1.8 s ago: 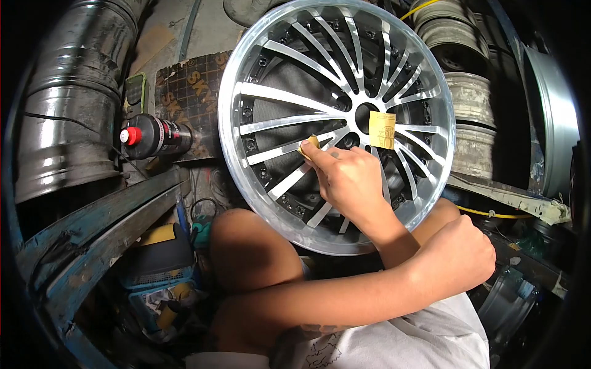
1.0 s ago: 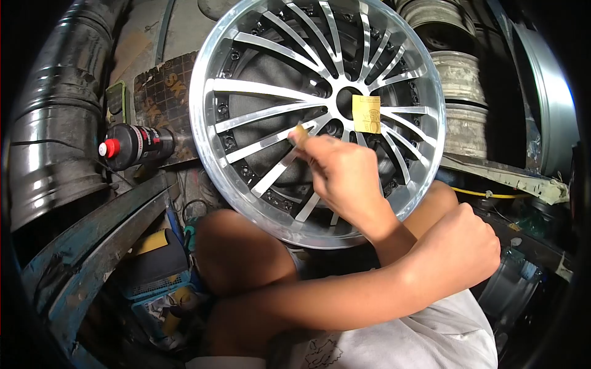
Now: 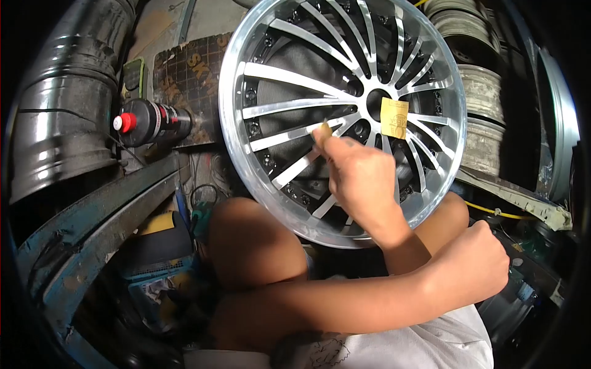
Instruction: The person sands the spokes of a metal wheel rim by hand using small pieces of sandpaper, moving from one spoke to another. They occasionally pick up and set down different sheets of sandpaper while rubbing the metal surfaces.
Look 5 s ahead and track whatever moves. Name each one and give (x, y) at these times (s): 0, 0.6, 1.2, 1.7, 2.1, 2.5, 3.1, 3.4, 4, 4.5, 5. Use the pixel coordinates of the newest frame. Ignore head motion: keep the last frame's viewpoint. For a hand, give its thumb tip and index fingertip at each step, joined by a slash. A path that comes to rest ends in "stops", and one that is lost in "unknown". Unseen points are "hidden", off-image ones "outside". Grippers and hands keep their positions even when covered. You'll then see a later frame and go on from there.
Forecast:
folded yellow sandpaper piece: (322, 132) (300, 137) (294, 135) (299, 134) (302, 146) (357, 130) (306, 133) (301, 130) (309, 138) (314, 136) (310, 134)
right hand: (333, 159)/(320, 141) (317, 158)/(305, 136) (311, 154)/(290, 130) (316, 158)/(301, 133) (321, 159)/(303, 135) (353, 154)/(348, 134) (319, 157)/(305, 138) (322, 152)/(299, 135) (332, 163)/(306, 142) (332, 168)/(305, 137) (328, 163)/(306, 142)

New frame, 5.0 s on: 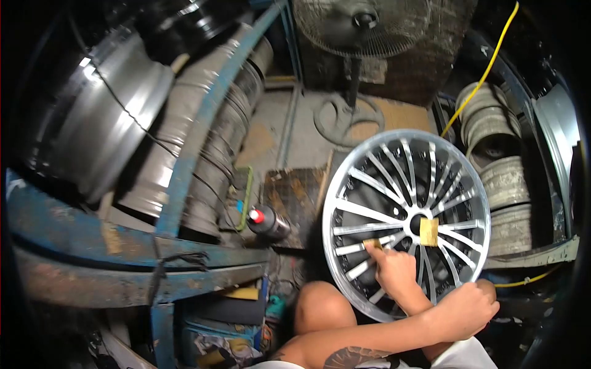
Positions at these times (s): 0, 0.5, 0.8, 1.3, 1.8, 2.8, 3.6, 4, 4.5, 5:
folded yellow sandpaper piece: (372, 244) (369, 245) (370, 244) (369, 242) (371, 242) (404, 258) (446, 263) (411, 248) (393, 242) (385, 233)
square yellow-backed gray sandpaper sheet: (428, 232) (428, 232) (428, 232) (428, 232) (428, 232) (428, 232) (419, 224) (414, 220) (425, 227) (430, 230)
left hand: (481, 318)/(480, 312) (471, 316)/(469, 308) (456, 320)/(456, 315) (460, 315)/(457, 313) (463, 313)/(458, 313) (468, 317)/(463, 316) (460, 267)/(467, 255) (415, 239)/(418, 203) (399, 237)/(409, 210) (396, 224)/(404, 192)
right hand: (382, 263)/(370, 249) (377, 259)/(366, 248) (380, 262)/(366, 247) (377, 255)/(364, 243) (381, 256)/(367, 242) (403, 272)/(399, 251) (418, 229)/(422, 222) (419, 230)/(415, 223) (429, 217)/(427, 218) (439, 228)/(446, 222)

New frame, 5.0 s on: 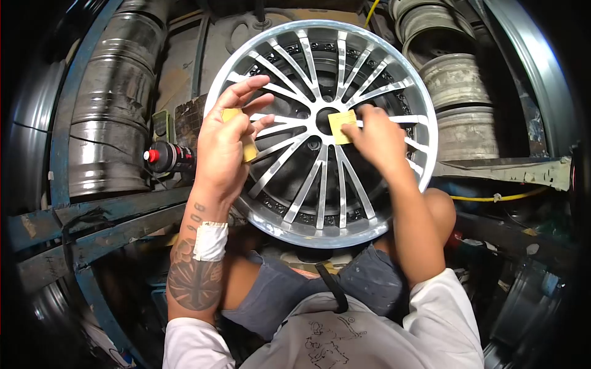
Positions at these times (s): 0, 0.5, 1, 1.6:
folded yellow sandpaper piece: (240, 135) (267, 155) (267, 133) (132, 112)
square yellow-backed gray sandpaper sheet: (344, 127) (327, 134) (313, 155) (260, 156)
left hand: (250, 120)/(260, 78) (301, 131)/(309, 120) (299, 140)/(295, 140) (148, 91)/(154, 88)
right hand: (355, 123)/(366, 116) (354, 144)/(345, 139) (307, 162)/(300, 150) (273, 171)/(266, 157)

